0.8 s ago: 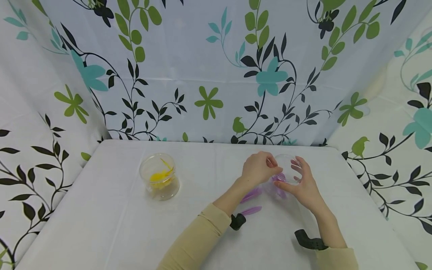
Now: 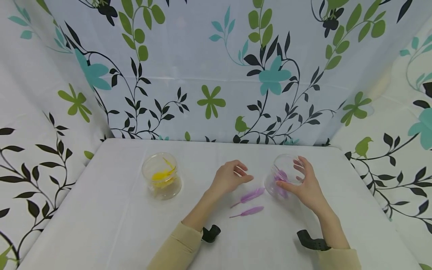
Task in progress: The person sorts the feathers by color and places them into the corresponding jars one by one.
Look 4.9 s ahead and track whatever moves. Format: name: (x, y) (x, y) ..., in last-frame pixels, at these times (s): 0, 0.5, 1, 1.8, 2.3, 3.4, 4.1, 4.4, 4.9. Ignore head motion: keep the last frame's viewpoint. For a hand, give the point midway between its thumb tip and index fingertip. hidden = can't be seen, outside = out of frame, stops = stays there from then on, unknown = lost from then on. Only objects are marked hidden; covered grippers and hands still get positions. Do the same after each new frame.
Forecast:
purple feather: (251, 196) (251, 196) (250, 194) (249, 194) (243, 184) (285, 162) (283, 174) (282, 174) hidden
left hand: (246, 174) (236, 189) (232, 202) (230, 207) (232, 204) (266, 167) (278, 163) (277, 163) (261, 165)

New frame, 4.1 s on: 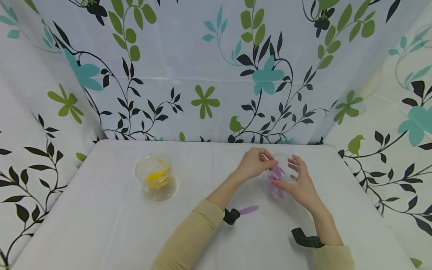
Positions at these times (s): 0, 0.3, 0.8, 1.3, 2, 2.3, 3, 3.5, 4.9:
purple feather: (248, 210) (248, 210) (248, 210) (248, 210) (246, 210) (243, 204) (251, 182) (269, 163) (285, 175)
left hand: (272, 162) (271, 162) (255, 165) (238, 183) (223, 212) (223, 213) (238, 194) (255, 171) (270, 166)

